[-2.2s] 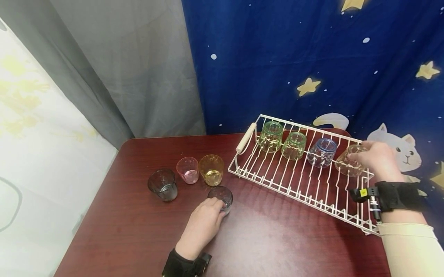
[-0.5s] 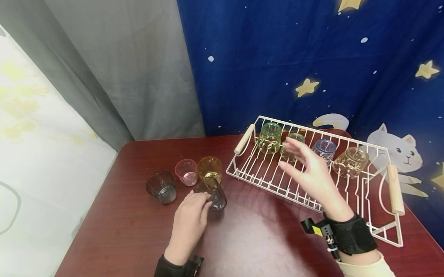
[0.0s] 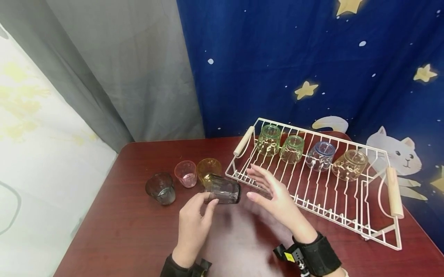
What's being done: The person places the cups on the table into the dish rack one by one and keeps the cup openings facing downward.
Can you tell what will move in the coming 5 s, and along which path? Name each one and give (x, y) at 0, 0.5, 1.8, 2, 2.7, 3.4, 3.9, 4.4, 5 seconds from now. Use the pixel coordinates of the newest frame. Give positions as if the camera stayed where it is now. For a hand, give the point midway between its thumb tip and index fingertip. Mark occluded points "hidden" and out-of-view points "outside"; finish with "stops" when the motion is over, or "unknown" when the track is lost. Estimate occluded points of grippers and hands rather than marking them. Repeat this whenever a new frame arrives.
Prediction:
small smoky gray glass: (222, 189) (227, 191) (231, 186) (234, 182) (258, 156) (255, 165) stops
left hand: (219, 199) (221, 202) (224, 200) (222, 199) (187, 188) (174, 189) (170, 191) (170, 191) (166, 189)
right hand: (254, 179) (243, 188) (245, 183) (246, 177) (263, 150) (257, 158) (257, 159) stops

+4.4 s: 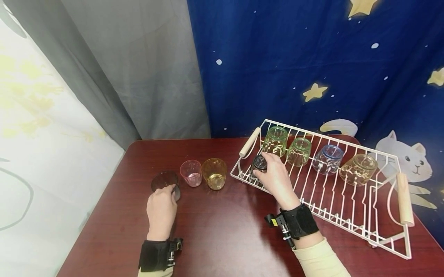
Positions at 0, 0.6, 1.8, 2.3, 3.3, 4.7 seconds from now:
large dark gray glass: (166, 185) (166, 187) (217, 187) (223, 188) (237, 176) (293, 166)
left hand: (176, 190) (172, 187) (207, 191) (214, 193) (221, 193) (201, 177)
right hand: (263, 161) (261, 163) (237, 182) (237, 183) (253, 169) (297, 157)

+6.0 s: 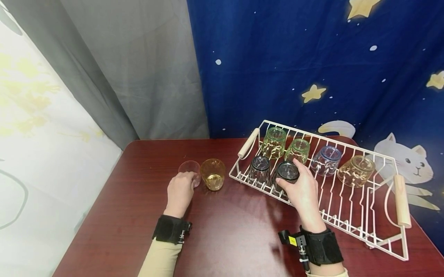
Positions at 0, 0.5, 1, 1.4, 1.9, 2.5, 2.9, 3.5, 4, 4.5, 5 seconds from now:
pink glass: (189, 172) (188, 172) (181, 171) (179, 165) (207, 170) (227, 180) (231, 179) (237, 174) (279, 165) (318, 169) (326, 183)
left hand: (198, 178) (196, 177) (188, 175) (185, 170) (205, 179) (221, 189) (223, 188) (226, 186) (217, 177) stops
right hand: (291, 169) (292, 168) (295, 160) (282, 163) (256, 171) (244, 179) (245, 178) (255, 171) (294, 160) (329, 162) (332, 171)

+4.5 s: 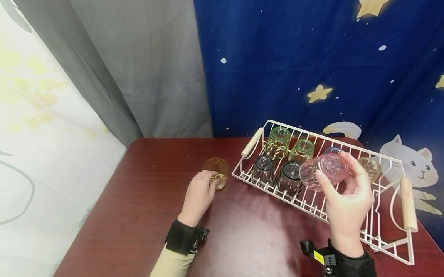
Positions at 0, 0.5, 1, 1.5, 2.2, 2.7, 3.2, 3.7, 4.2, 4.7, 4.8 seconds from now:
pink glass: (323, 171) (331, 184) (325, 190) (323, 191) stops
tall yellow glass: (216, 172) (216, 172) (217, 171) (220, 171) (219, 172) (210, 171) (211, 161) (236, 171) (248, 177) stops
left hand: (221, 177) (222, 178) (223, 179) (221, 180) (220, 181) (212, 174) (207, 167) (218, 176) (229, 188) stops
right hand: (335, 163) (337, 172) (331, 182) (328, 184) (328, 183) (326, 171) (286, 172) (258, 174) (251, 177) (255, 178) (256, 177)

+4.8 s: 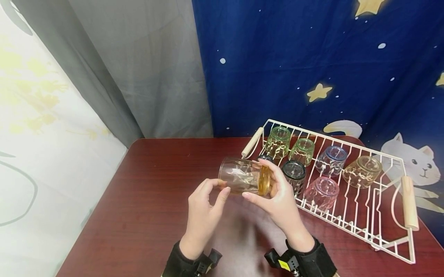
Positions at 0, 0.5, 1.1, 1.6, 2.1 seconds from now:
tall yellow glass: (245, 177) (277, 166) (336, 169) (373, 180) (360, 201)
left hand: (231, 186) (224, 189) (206, 200) (202, 204) (203, 207)
right hand: (256, 177) (285, 162) (347, 163) (387, 175) (370, 190)

